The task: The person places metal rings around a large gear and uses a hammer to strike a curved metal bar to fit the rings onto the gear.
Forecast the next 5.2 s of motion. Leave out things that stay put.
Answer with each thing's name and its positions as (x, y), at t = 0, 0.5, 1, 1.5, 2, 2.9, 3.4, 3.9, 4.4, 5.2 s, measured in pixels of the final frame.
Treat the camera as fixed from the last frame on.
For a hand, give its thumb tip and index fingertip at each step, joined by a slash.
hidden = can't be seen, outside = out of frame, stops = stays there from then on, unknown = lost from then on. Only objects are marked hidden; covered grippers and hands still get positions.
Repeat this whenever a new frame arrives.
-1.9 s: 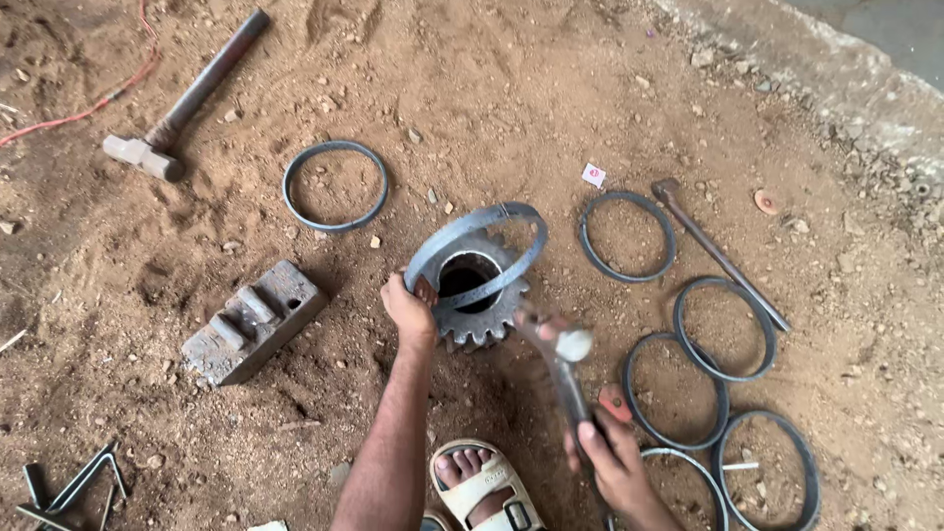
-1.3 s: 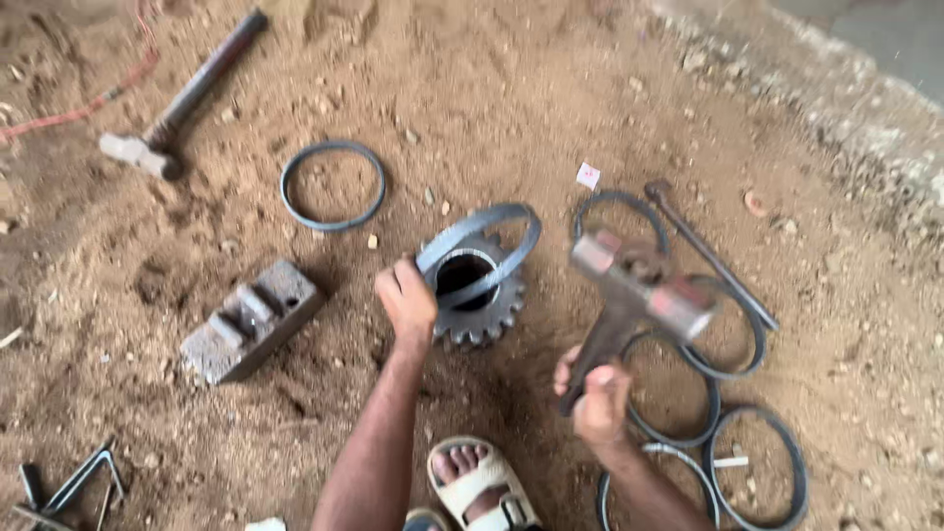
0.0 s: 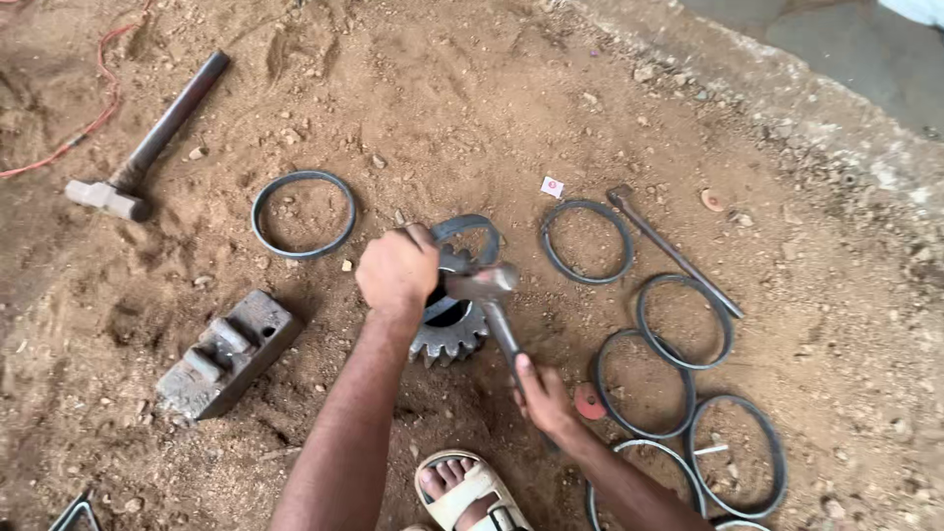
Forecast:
gray metal ring: (448, 267) (463, 261) (450, 272) (461, 273) (410, 326) (385, 423) (388, 431) (403, 430) stops
small metal-handled hammer: (499, 324) (509, 318) (513, 356) (540, 327) (535, 403) stops
left hand: (411, 218)/(407, 254) (444, 213)/(436, 244) (390, 260)/(411, 288) (412, 250)/(417, 274) (315, 353)/(335, 389) outside/(267, 427) outside/(278, 423) outside/(298, 420) outside/(299, 418) outside/(304, 419)
right hand: (523, 362)/(518, 392) (525, 356)/(520, 379) (540, 397)/(534, 420) (548, 371)/(540, 396) (616, 349)/(588, 360) (609, 305)/(509, 351) (629, 314)/(516, 374) (626, 308)/(530, 370) (623, 307)/(529, 366) (615, 308)/(531, 358)

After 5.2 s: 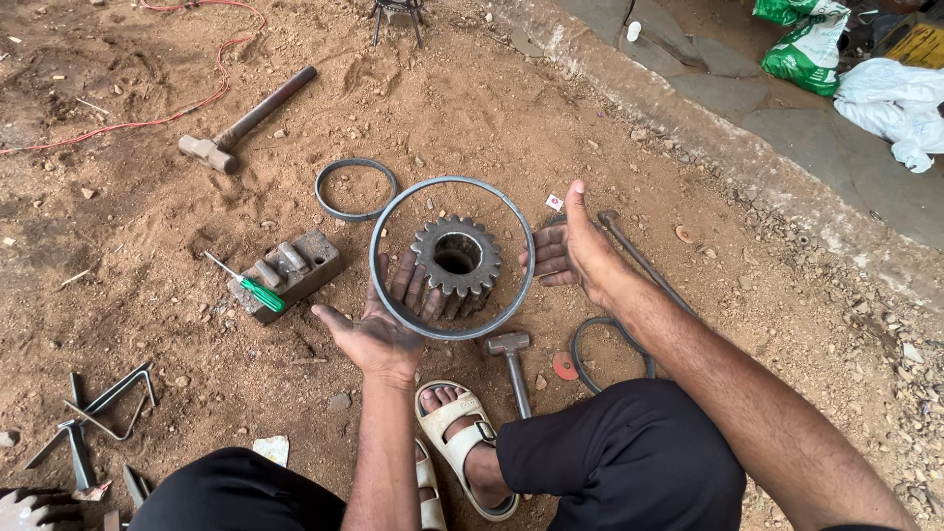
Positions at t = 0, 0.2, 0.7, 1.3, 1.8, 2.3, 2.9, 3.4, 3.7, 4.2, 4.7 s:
gray metal ring: (451, 258) (451, 259) (456, 262) (450, 265) (450, 264) (452, 262) (465, 261) (461, 263) (459, 265) (456, 263) (465, 231)
left hand: (310, 312)/(384, 255) (309, 312)/(383, 255) (313, 309)/(384, 259) (315, 314)/(380, 262) (315, 313)/(379, 261) (315, 313)/(382, 260) (328, 302)/(395, 255) (326, 303)/(389, 258) (326, 306)/(387, 259) (322, 310)/(386, 259) (416, 202)/(428, 237)
right hand: (582, 187)/(529, 243) (580, 188)/(529, 243) (579, 191)/(530, 246) (573, 192)/(528, 249) (574, 188)/(528, 244) (571, 188)/(528, 243) (578, 194)/(536, 250) (578, 192)/(536, 247) (577, 193)/(535, 247) (577, 188)/(532, 244) (522, 335)/(529, 349)

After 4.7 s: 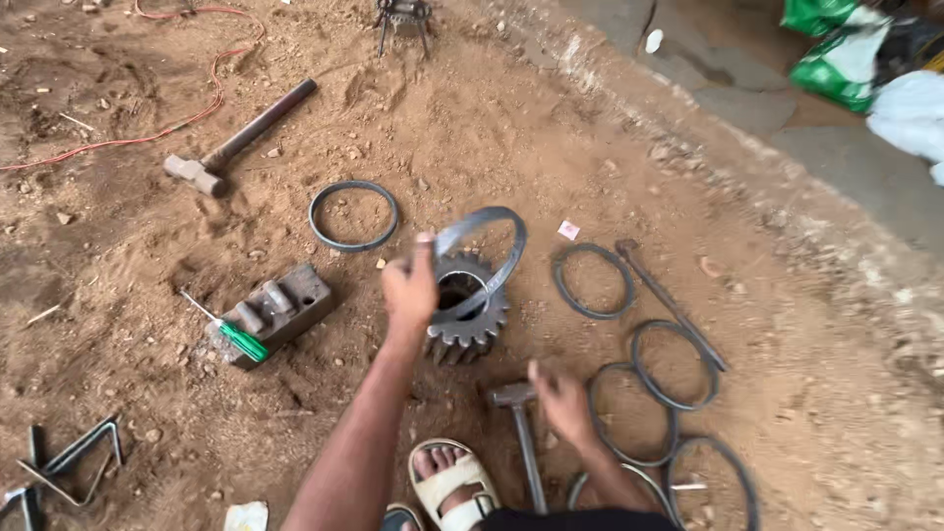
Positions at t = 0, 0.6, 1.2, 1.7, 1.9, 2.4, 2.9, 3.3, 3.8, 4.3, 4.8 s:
gray metal ring: (472, 265) (479, 232) (485, 240) (481, 240) (486, 240) (488, 234) (442, 294) (493, 307) (480, 331) (486, 337) (497, 338)
small metal-handled hammer: (522, 428) (546, 374) (522, 295) (546, 309) (553, 317) (542, 315) (525, 414) stops
left hand: (414, 234)/(430, 272) (435, 213)/(440, 249) (447, 214)/(447, 246) (454, 208)/(447, 238) (454, 209)/(455, 240) (462, 211)/(455, 241) (362, 301)/(377, 329) (407, 326)/(426, 349) (374, 338)/(405, 314) (345, 365)/(413, 327) (403, 367)/(435, 388)
right hand: (539, 368)/(546, 379) (568, 417)/(574, 423) (537, 334)/(528, 355) (553, 344)/(530, 367) (565, 353)/(539, 371) (546, 351)/(531, 372) (559, 397)/(555, 407) (641, 303)/(574, 312) (586, 343)/(563, 327) (664, 312)/(566, 316) (673, 326)/(571, 322)

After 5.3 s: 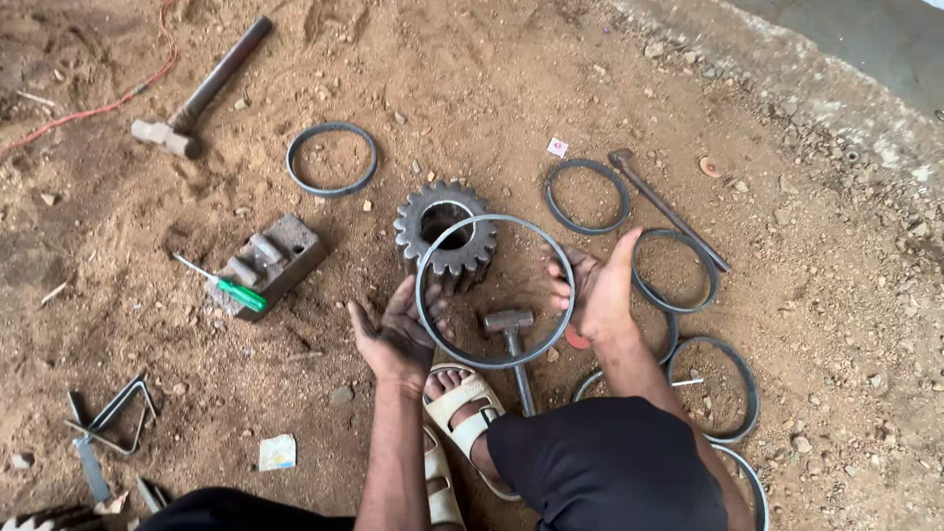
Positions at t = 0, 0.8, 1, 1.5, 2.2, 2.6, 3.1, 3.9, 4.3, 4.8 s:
gray metal ring: (496, 291) (449, 286) (448, 286) (460, 258) (439, 185) (439, 180) (449, 185) (446, 189) (447, 186) (433, 208)
small metal-handled hammer: (516, 353) (516, 353) (516, 353) (516, 353) (516, 353) (524, 346) (501, 242) (528, 227) (481, 241) (521, 356)
left hand: (352, 308)/(417, 279) (342, 325)/(399, 336) (341, 326)/(400, 337) (391, 261)/(418, 267) (387, 171)/(400, 200) (391, 165)/(405, 202) (411, 160)/(419, 196) (424, 152)/(423, 181) (423, 152)/(421, 178) (356, 188)/(373, 220)
right hand: (645, 233)/(547, 252) (619, 269)/(528, 268) (607, 276)/(517, 280) (538, 246)/(521, 255) (506, 373)/(535, 375) (539, 392)/(557, 393) (514, 286)/(507, 294) (536, 274)/(515, 292) (506, 276)/(503, 298) (571, 368)/(552, 379)

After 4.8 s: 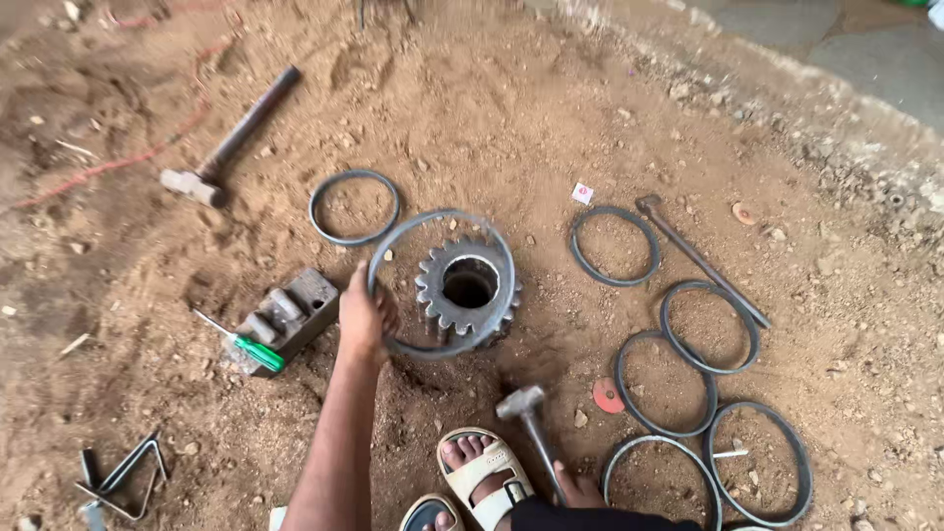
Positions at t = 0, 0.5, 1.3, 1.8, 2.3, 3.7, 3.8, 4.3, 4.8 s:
gray metal ring: (441, 283) (477, 364) (490, 361) (499, 372) (499, 390) (525, 383) (527, 381) (523, 356) (465, 269)
left hand: (363, 265)/(380, 298) (354, 337)/(407, 362) (319, 355)/(434, 320) (332, 358)/(460, 319) (368, 365)/(492, 320) (349, 363)/(456, 331) (347, 364)/(454, 331) (329, 345)/(433, 321) (377, 235)/(380, 251)
right hand: (587, 442)/(566, 451) (623, 345)/(539, 350) (655, 348)/(558, 349) (644, 359)/(544, 367) (583, 379)/(499, 413) (634, 384)/(598, 374) (637, 386)/(602, 374) (634, 368)/(614, 330) (523, 258)/(521, 217)

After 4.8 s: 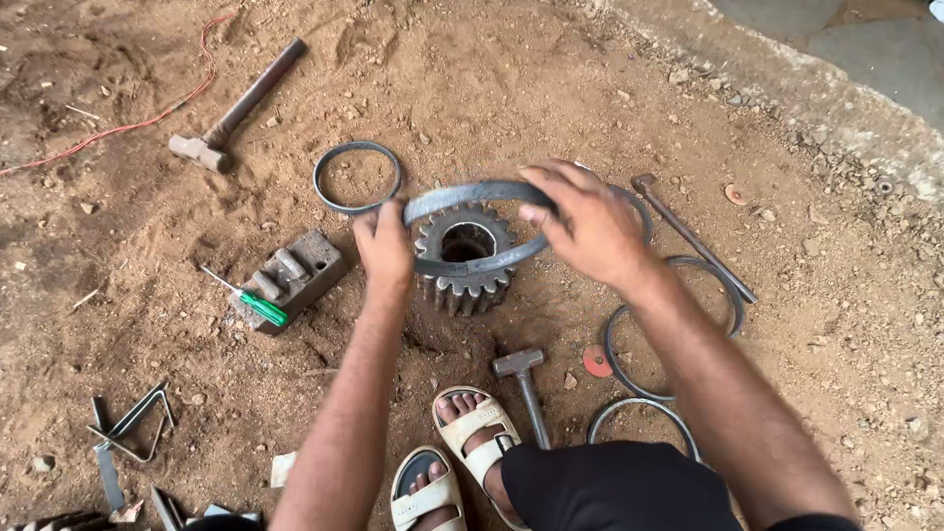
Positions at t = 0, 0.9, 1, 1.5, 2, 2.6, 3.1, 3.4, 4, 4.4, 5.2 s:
gray metal ring: (478, 229) (408, 260) (407, 266) (406, 263) (425, 255) (526, 279) (517, 273) (518, 275) (511, 273) (490, 278) (487, 282)
left hand: (397, 198)/(399, 215) (356, 291)/(367, 294) (360, 301)/(368, 302) (355, 298)/(367, 304) (369, 287)/(380, 298) (426, 301)/(476, 287) (388, 288)/(454, 270) (383, 291)/(454, 270) (366, 292)/(448, 267) (330, 292)/(421, 263) (325, 301)/(416, 269)
right hand: (531, 213)/(530, 177) (528, 440)/(548, 424) (528, 441)/(548, 424) (529, 439)/(548, 422) (529, 392)/(541, 387) (668, 270)/(594, 260) (674, 252)/(585, 239) (672, 253)/(585, 241) (668, 246)/(577, 244) (633, 243)/(547, 262) (636, 249)/(547, 266)

